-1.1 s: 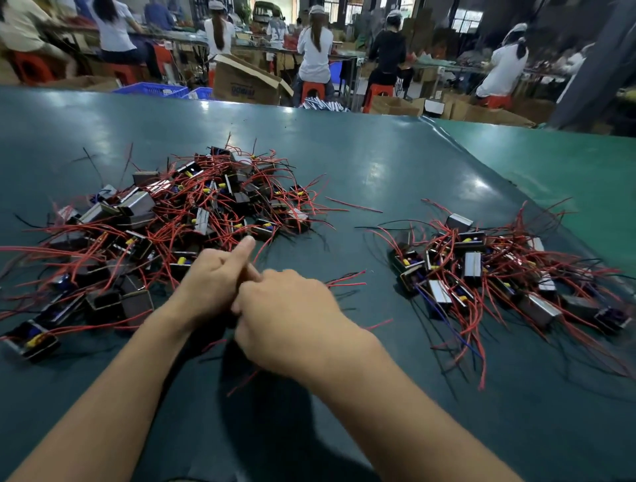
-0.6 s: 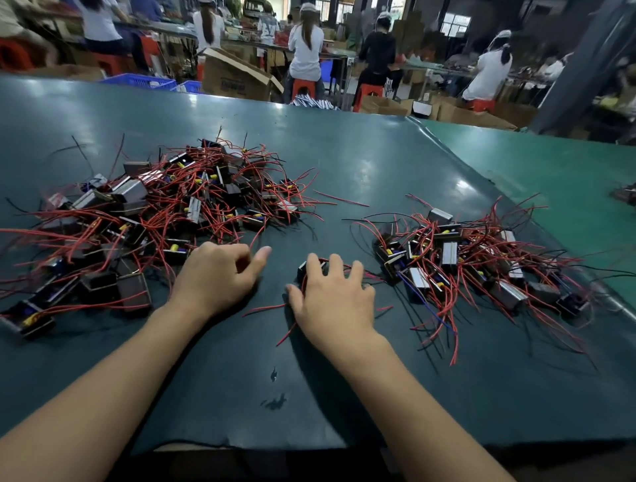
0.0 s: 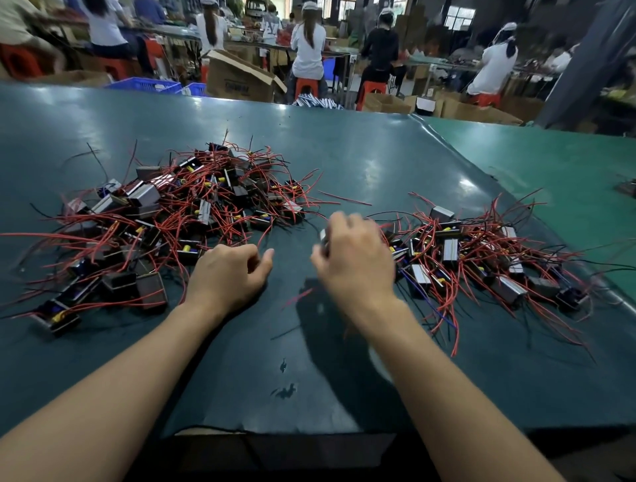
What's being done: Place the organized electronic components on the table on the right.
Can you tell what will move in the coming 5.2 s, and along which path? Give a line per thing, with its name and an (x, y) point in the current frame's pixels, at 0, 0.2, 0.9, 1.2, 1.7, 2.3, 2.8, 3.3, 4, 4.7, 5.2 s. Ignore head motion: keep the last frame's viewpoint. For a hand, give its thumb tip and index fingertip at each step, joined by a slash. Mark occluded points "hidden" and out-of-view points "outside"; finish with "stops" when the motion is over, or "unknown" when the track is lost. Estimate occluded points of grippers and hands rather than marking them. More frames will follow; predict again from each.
bundle of black modules with red wires: (330, 244) (407, 211) (410, 222) stops
small black module with red wires: hidden hidden hidden hidden (278, 236) (297, 243) (318, 230) (315, 236) (326, 245) (314, 280) (316, 288)
small black module with red wires: (204, 212) (204, 212) (204, 212) (204, 212) (204, 212) (204, 212) (212, 216) (289, 224) (281, 268) (279, 254) (288, 284)
left hand: (272, 253)/(250, 275) (273, 253)/(251, 274) (263, 253)/(238, 230) (253, 245)/(247, 245) (271, 250)/(271, 251) (251, 247)/(244, 233) (221, 217)/(196, 197) (291, 239)/(302, 225) (298, 259)/(296, 257) (280, 234)/(277, 226) (294, 246)/(294, 246)
right hand: (317, 241)/(333, 229) (389, 215)/(412, 207) (291, 248)/(314, 271) (294, 248)/(318, 272) (285, 247)/(303, 219) (312, 235)/(308, 241) (326, 226)/(331, 226) (325, 232)/(328, 233) (346, 233)/(343, 228) (322, 233)/(312, 239) (310, 242)/(311, 236)

